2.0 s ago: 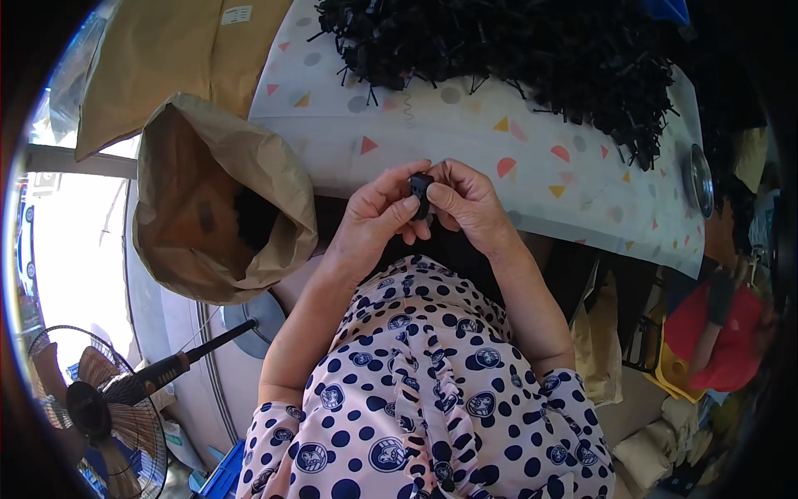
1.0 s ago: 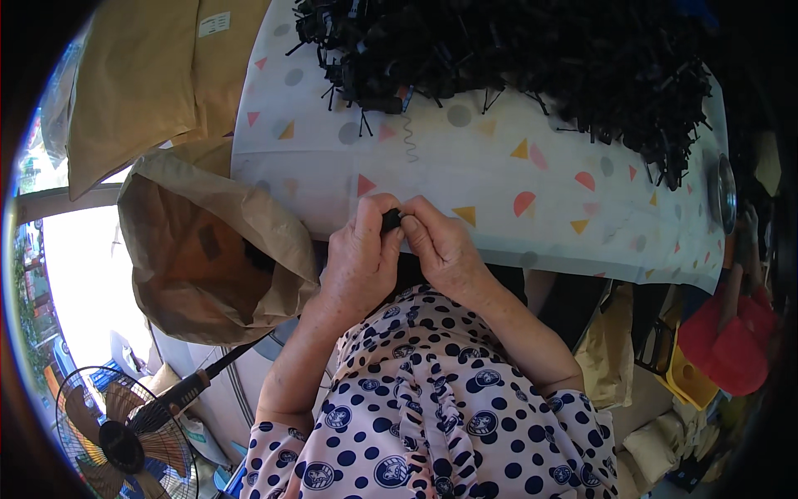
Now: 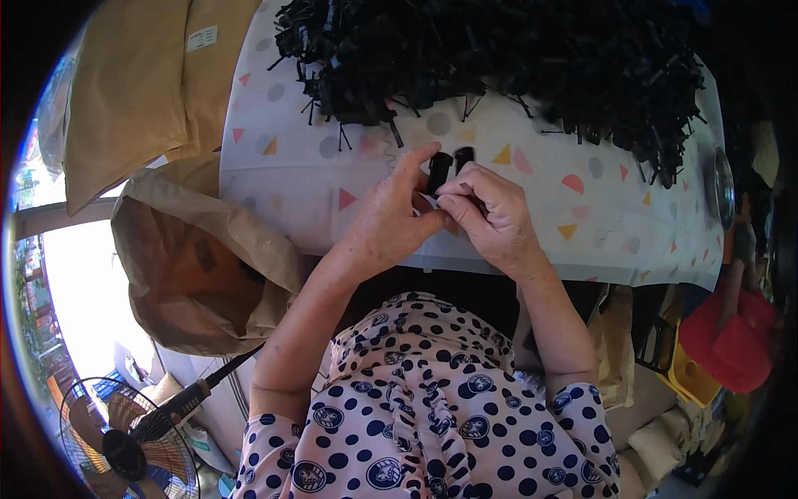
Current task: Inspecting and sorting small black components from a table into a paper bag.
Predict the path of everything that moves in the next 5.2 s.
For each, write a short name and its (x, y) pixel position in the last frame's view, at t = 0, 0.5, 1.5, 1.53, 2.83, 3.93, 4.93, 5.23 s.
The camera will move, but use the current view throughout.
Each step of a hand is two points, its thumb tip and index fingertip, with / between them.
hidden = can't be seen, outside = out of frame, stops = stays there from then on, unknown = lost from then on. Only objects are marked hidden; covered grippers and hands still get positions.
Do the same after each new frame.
small metal trimming blade: (451, 171) (474, 147) (435, 154) (435, 156) (426, 184) (460, 188) (436, 186) (442, 183)
small black plastic component: (438, 171) (438, 154) (428, 157) (426, 157) (413, 180) hidden hidden hidden
small black plastic component: (464, 158) hidden hidden hidden (442, 161) (422, 178) (425, 189) (422, 183)
left hand: (439, 208)/(427, 146) (440, 175)/(438, 135) (421, 168)/(430, 134) (419, 167)/(426, 133) (425, 200)/(419, 168) (445, 201)/(423, 153) (431, 201)/(431, 175) (431, 187)/(431, 160)
right hand: (448, 196)/(450, 194) (452, 160)/(447, 143) (434, 161)/(425, 144) (435, 162)/(425, 145) (433, 191)/(426, 192) (446, 199)/(448, 197) (441, 192)/(438, 191) (444, 182)/(439, 181)

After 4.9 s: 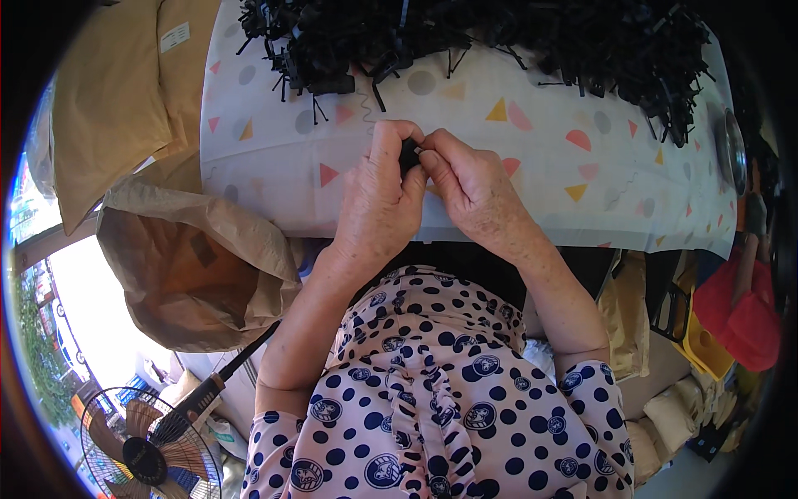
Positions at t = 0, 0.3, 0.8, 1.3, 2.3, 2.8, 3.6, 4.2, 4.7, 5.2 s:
small metal trimming blade: (419, 151) (426, 146) (437, 138) (449, 130) (360, 144) hidden hidden hidden hidden (419, 171)
small black plastic component: (408, 155) (403, 148) (391, 161) (415, 166) (356, 147) (208, 268) hidden hidden hidden hidden
small black plastic component: hidden hidden hidden hidden hidden hidden (443, 160) (421, 164) (415, 196) (405, 165)
left hand: (416, 168)/(413, 139) (413, 153)/(409, 123) (380, 154)/(404, 117) (432, 179)/(440, 134) (351, 161)/(355, 120) (191, 273)/(178, 250) (410, 141)/(447, 130) (412, 165)/(414, 132) (409, 180)/(429, 165) (419, 182)/(410, 146)
right hand: (424, 157)/(423, 156) (427, 145)/(422, 145) (420, 151)/(413, 144) (427, 155)/(425, 144) (360, 148)/(346, 124) (403, 81)/(390, 55) (460, 162)/(433, 137) (438, 161)/(421, 149) (433, 187)/(420, 176) (426, 175)/(425, 177)

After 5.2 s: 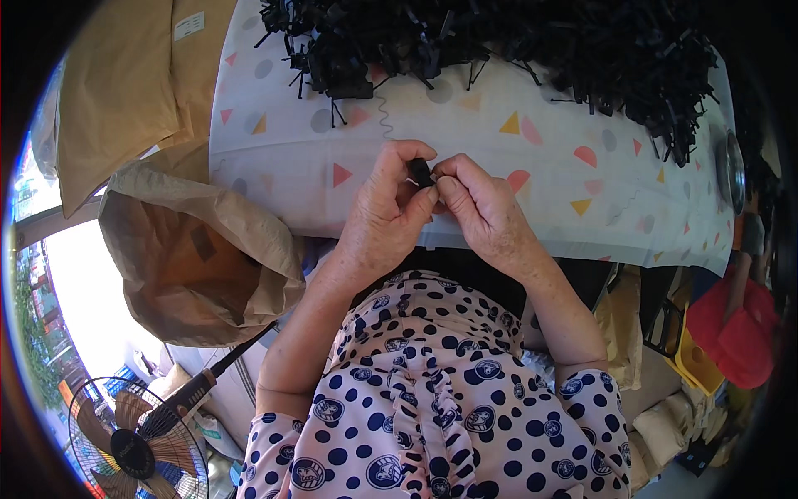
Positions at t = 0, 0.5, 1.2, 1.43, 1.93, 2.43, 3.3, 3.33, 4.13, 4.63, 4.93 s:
small metal trimming blade: (434, 178) (453, 162) (482, 137) (471, 145) (445, 164) (437, 162) (472, 22) (471, 23) (472, 136) (438, 156) (431, 158)
small black plastic component: (420, 172) (420, 167) (434, 176) (439, 184) (433, 163) (435, 161) hidden hidden hidden hidden hidden
small black plastic component: hidden hidden hidden hidden hidden hidden hidden hidden (433, 148) (422, 155) (418, 159)
left hand: (432, 189)/(427, 153) (419, 180)/(422, 152) (424, 168)/(445, 137) (436, 189)/(455, 154) (427, 175)/(436, 140) (427, 172)/(439, 140) (306, 209)/(299, 174) (327, 199)/(323, 163) (453, 173)/(446, 125) (431, 176)/(430, 140) (427, 180)/(427, 149)
right hand: (442, 183)/(439, 185) (432, 169)/(428, 168) (456, 164)/(446, 157) (447, 175)/(440, 167) (455, 164)/(428, 148) (440, 164)/(421, 143) (451, 28)/(447, 37) (453, 31)/(448, 40) (447, 156)/(455, 158) (445, 155)/(439, 165) (436, 163)/(430, 169)

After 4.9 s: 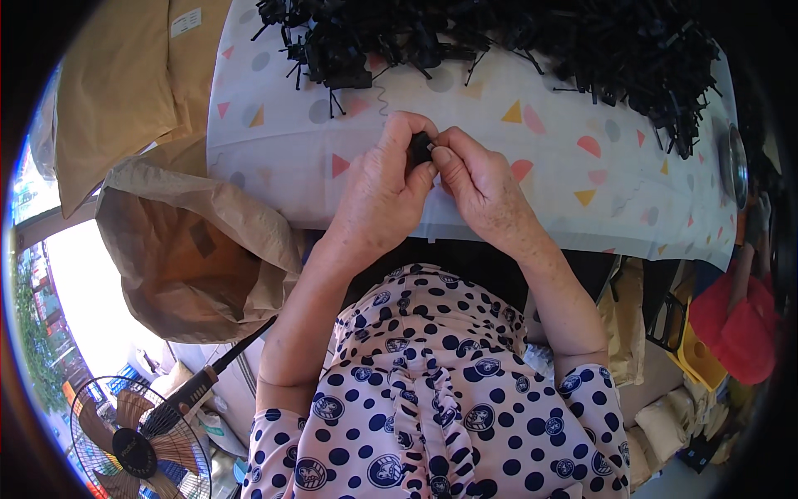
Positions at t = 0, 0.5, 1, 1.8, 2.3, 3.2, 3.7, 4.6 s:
small metal trimming blade: (431, 147) (456, 123) (472, 131) (446, 146) (463, 135) (494, 116) (452, 132) (476, 131)
small black plastic component: (419, 148) (384, 117) (444, 176) (439, 144) (397, 140) (439, 164) (427, 169) (399, 181)
small black plastic component: hidden hidden hidden hidden hidden (461, 131) (439, 133) (411, 124)
left hand: (428, 169)/(427, 138) (401, 125)/(404, 102) (439, 168)/(463, 137) (436, 161)/(444, 122) (403, 141)/(408, 118) (468, 157)/(467, 106) (446, 153)/(447, 117) (405, 115)/(422, 88)
right hand: (437, 152)/(431, 158) (455, 132)/(441, 130) (460, 163)/(441, 151) (452, 145)/(434, 125) (458, 100)/(444, 74) (475, 128)/(480, 137) (462, 139)/(451, 143) (457, 144)/(444, 146)

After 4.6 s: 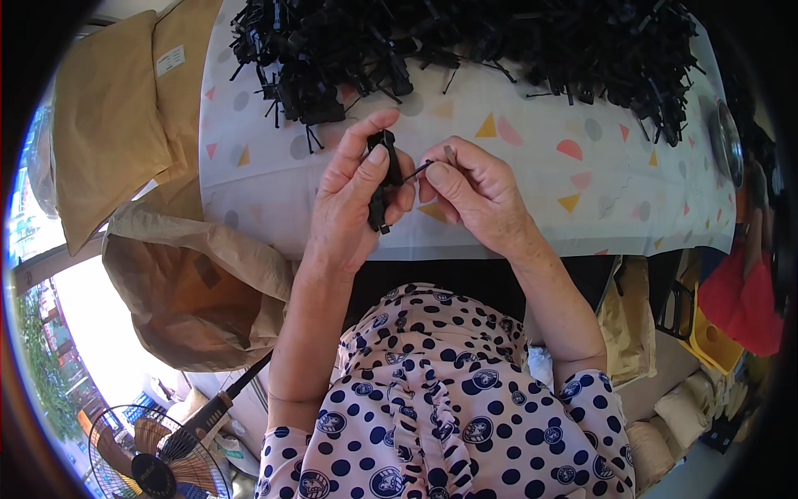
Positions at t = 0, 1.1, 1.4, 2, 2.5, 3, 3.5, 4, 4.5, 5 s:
small metal trimming blade: (449, 155) (459, 157) (419, 176) (383, 181) (443, 133) (506, 90) (476, 132) (433, 154) (438, 133) (441, 142)
small black plastic component: (384, 156) (424, 178) (410, 172) (377, 185) hidden hidden hidden hidden hidden hidden
small black plastic component: hidden hidden hidden hidden (443, 60) (444, 76) (441, 147) (420, 155) (382, 134) (431, 182)
left hand: (377, 149)/(393, 118) (425, 196)/(426, 155) (405, 190)/(408, 150) (367, 197)/(374, 161) (219, 271)/(202, 245) (447, 139)/(415, 85) (448, 172)/(446, 126) (432, 172)/(424, 142) (416, 149)/(407, 125) (420, 173)/(445, 139)
right hand: (430, 171)/(420, 173) (435, 181)/(421, 161) (423, 183)/(400, 165) (395, 172)/(375, 159) (458, 101)/(453, 92) (477, 99)/(471, 95) (456, 141)/(457, 143) (439, 158)/(434, 162) (440, 139)/(429, 144) (447, 158)/(436, 157)

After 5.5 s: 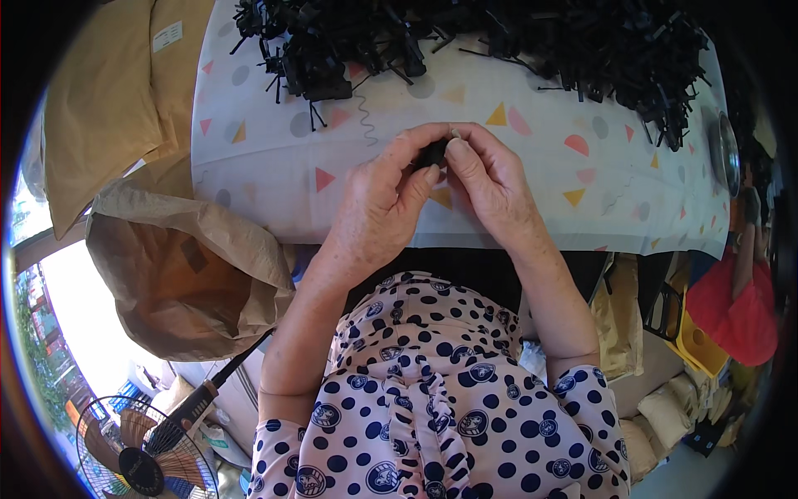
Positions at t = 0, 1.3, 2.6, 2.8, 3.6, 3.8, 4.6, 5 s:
small metal trimming blade: (454, 133) hidden hidden hidden (413, 157) (420, 149) (448, 120) hidden
small black plastic component: (431, 155) (187, 283) hidden hidden hidden hidden hidden hidden
small black plastic component: hidden hidden (449, 172) (423, 165) (403, 159) (410, 142) (412, 158) (414, 157)
left hand: (437, 173)/(446, 134) (190, 289)/(182, 269) (406, 157)/(436, 129) (408, 165)/(422, 127) (408, 175)/(408, 131) (396, 161)/(407, 120) (406, 165)/(413, 117) (426, 183)/(423, 130)
right hand: (444, 149)/(432, 145) (479, 53)/(474, 33) (459, 185)/(448, 156) (455, 187)/(449, 141) (416, 162)/(403, 131) (413, 147)/(400, 124) (425, 150)/(425, 149) (430, 162)/(433, 173)

